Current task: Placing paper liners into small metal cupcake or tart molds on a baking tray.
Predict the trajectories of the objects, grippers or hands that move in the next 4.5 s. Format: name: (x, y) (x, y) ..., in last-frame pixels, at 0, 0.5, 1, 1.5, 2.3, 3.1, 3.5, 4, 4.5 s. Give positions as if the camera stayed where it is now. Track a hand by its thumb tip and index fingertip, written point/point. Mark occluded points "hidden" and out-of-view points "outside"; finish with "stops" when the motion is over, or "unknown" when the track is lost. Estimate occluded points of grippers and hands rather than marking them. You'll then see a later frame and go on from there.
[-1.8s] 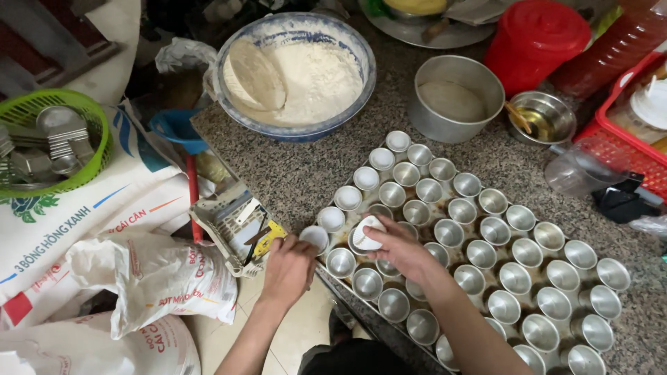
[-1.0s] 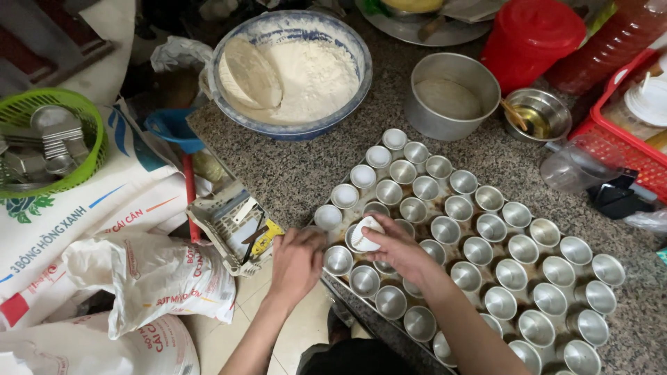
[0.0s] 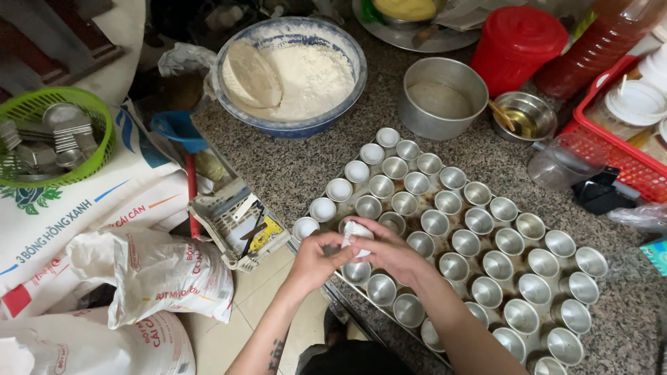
stack of white paper liners: (357, 237) (372, 236) (375, 236) (376, 235) (376, 225) (394, 225) (395, 226) (391, 218) (385, 217)
left hand: (356, 253)/(353, 250) (330, 256)/(330, 267) (330, 256)/(333, 258) (336, 254)/(344, 248) (371, 235)/(370, 233) (347, 242)/(352, 240) (352, 238)/(352, 238) (382, 228)/(385, 218) (380, 228)/(377, 224)
right hand: (350, 237)/(346, 217) (365, 231)/(368, 216) (370, 230)/(371, 218) (371, 229)/(373, 217) (370, 223)/(372, 206) (390, 218)/(391, 208) (392, 219)/(394, 210) (385, 215)/(387, 205) (379, 215)/(381, 201)

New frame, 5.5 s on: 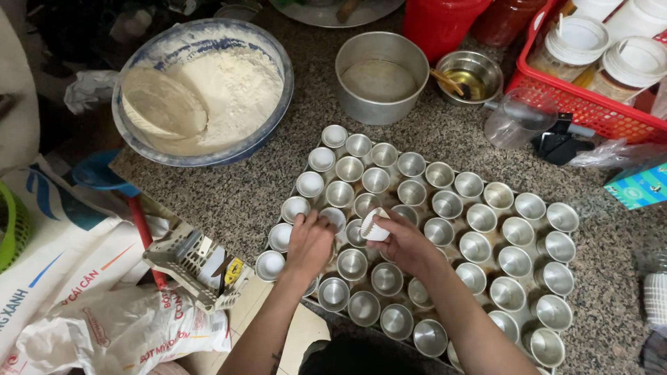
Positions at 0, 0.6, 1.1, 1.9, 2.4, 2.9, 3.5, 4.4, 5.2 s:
stack of white paper liners: (375, 225) (371, 225) (366, 222) (376, 217) (384, 213) (383, 211) (381, 206) (391, 205) (391, 204)
white paper liner: hidden hidden hidden (342, 202) (340, 189) (341, 190) (345, 185) stops
left hand: (330, 233)/(332, 232) (331, 229)/(335, 229) (360, 236)/(365, 236) (342, 216)/(346, 210) (337, 205)/(340, 203) (338, 198)/(340, 201) (374, 213)/(378, 216) (346, 185)/(348, 182) (350, 176)/(350, 180)
right hand: (374, 215)/(373, 210) (369, 216)/(372, 206) (360, 218)/(360, 204) (368, 211)/(369, 198) (380, 204)/(379, 197) (382, 202)/(380, 196) (374, 202)/(373, 188) (388, 200)/(387, 187) (389, 197)/(386, 186)

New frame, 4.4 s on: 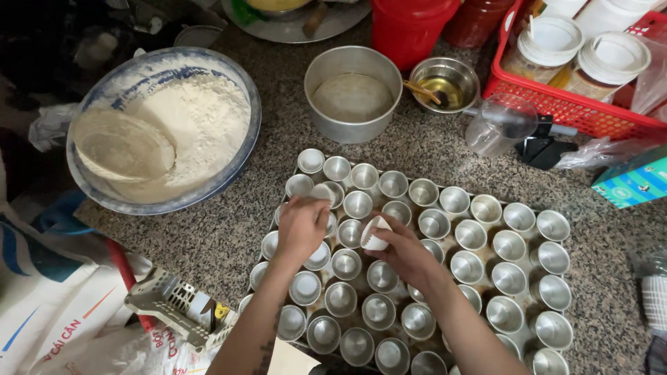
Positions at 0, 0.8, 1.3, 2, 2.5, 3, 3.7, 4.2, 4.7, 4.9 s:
stack of white paper liners: (375, 233) (375, 232) (373, 227) (373, 230) (372, 230) (370, 230) (370, 226) (382, 218) (389, 217) (388, 216)
left hand: (328, 213)/(331, 210) (332, 202)/(333, 205) (367, 238)/(367, 243) (364, 244)/(363, 244) (364, 243)/(363, 245) (366, 248)/(358, 248) (363, 241)/(358, 232) (336, 184)/(340, 179) (336, 175)/(338, 177) (335, 175)/(337, 178)
right hand: (371, 230)/(370, 213) (372, 227)/(369, 212) (367, 220)/(363, 209) (362, 226)/(362, 209) (364, 228)/(364, 209) (361, 227)/(361, 210) (362, 225)/(364, 205) (382, 210)/(380, 199) (391, 209)/(387, 200) (391, 208)/(387, 197)

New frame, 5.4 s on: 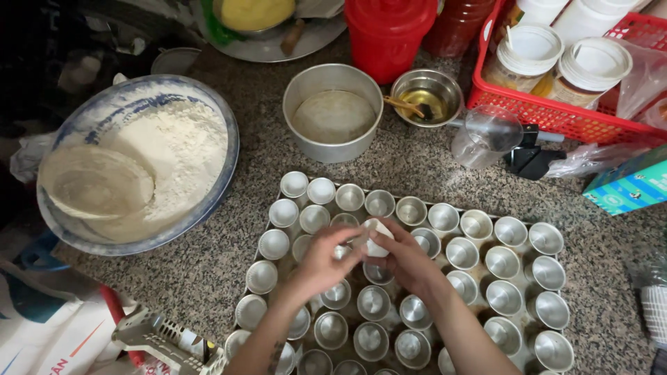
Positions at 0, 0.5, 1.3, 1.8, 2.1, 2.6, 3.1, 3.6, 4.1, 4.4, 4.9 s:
stack of white paper liners: (376, 237) (371, 250) (368, 255) (370, 251) (377, 245) (395, 237) (395, 235) (386, 240) (376, 253) stops
white paper liner: hidden hidden hidden (358, 245) (356, 234) (350, 194) stops
left hand: (363, 250)/(367, 233) (360, 263)/(357, 269) (364, 267)/(355, 268) (365, 266)/(355, 259) (355, 252)/(355, 248) (349, 213)/(349, 209) (350, 204)/(350, 205) (373, 248)/(378, 234) (367, 265)/(366, 264) (375, 273)/(366, 259) (370, 266)/(357, 264)
right hand: (371, 233)/(369, 220) (364, 245)/(363, 226) (357, 253)/(360, 231) (363, 249)/(365, 228) (375, 242)/(375, 224) (398, 227)/(394, 216) (400, 226)/(395, 216) (381, 234)/(380, 220) (368, 250)/(369, 230) stops

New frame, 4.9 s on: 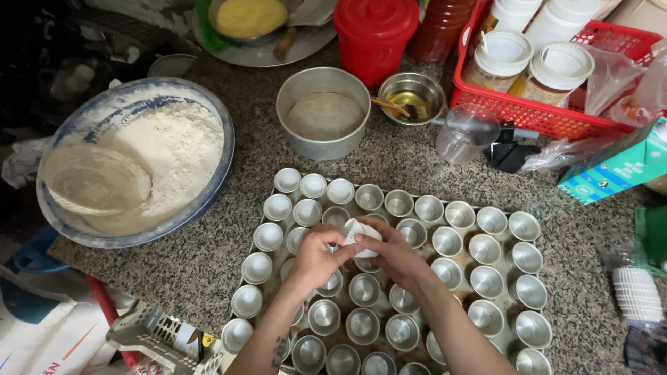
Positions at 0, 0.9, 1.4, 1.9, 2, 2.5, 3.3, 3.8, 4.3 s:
stack of white paper liners: (363, 239) (379, 234) (380, 235) (371, 239) (367, 240) (361, 247) (372, 242) (377, 239) (372, 243)
white paper liner: hidden hidden hidden hidden hidden (348, 242) (326, 232) (330, 244) (331, 244)
left hand: (359, 250)/(347, 249) (334, 235)/(340, 232) (333, 229)/(337, 229) (360, 243)/(363, 229) (364, 252)/(362, 242) (356, 261)/(346, 258) (327, 249)/(331, 245) (327, 261)/(332, 257) (329, 261)/(337, 256)
right hand: (355, 236)/(358, 219) (380, 224)/(379, 215) (382, 225)/(380, 216) (366, 231)/(367, 218) (360, 234)/(361, 220) (353, 241)/(355, 226) (369, 237)/(370, 222) (378, 232)/(377, 221) (374, 236)/(372, 226)

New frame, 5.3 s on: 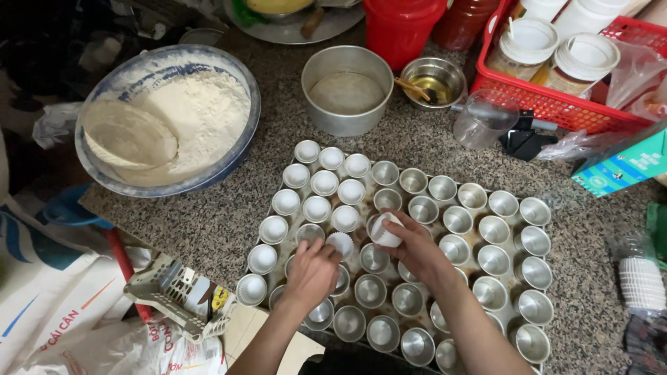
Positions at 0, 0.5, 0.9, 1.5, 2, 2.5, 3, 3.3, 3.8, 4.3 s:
stack of white paper liners: (386, 230) (385, 233) (374, 241) (367, 254) (379, 260) (384, 266) (365, 271) (357, 277) (358, 283) (367, 288)
white paper liner: hidden hidden hidden (354, 248) (336, 276) (335, 275) (334, 279) (334, 282) (334, 287) (334, 287)
white paper liner: hidden hidden hidden hidden hidden hidden hidden hidden (310, 297) (319, 309)
left hand: (335, 264)/(336, 257) (337, 256)/(341, 256) (367, 254)/(369, 245) (359, 267)/(357, 266) (337, 296)/(336, 295) (338, 288)/(338, 287) (362, 292)/(367, 283) (358, 297)/(358, 296) (320, 316)/(323, 311) (320, 327)/(324, 323)
right hand: (389, 224)/(382, 213) (380, 223)/(379, 214) (371, 228)/(364, 219) (362, 252)/(360, 235) (375, 253)/(373, 240) (382, 259)/(380, 244) (362, 268)/(357, 250) (356, 280)/(349, 255) (355, 282)/(350, 264) (362, 285)/(358, 268)

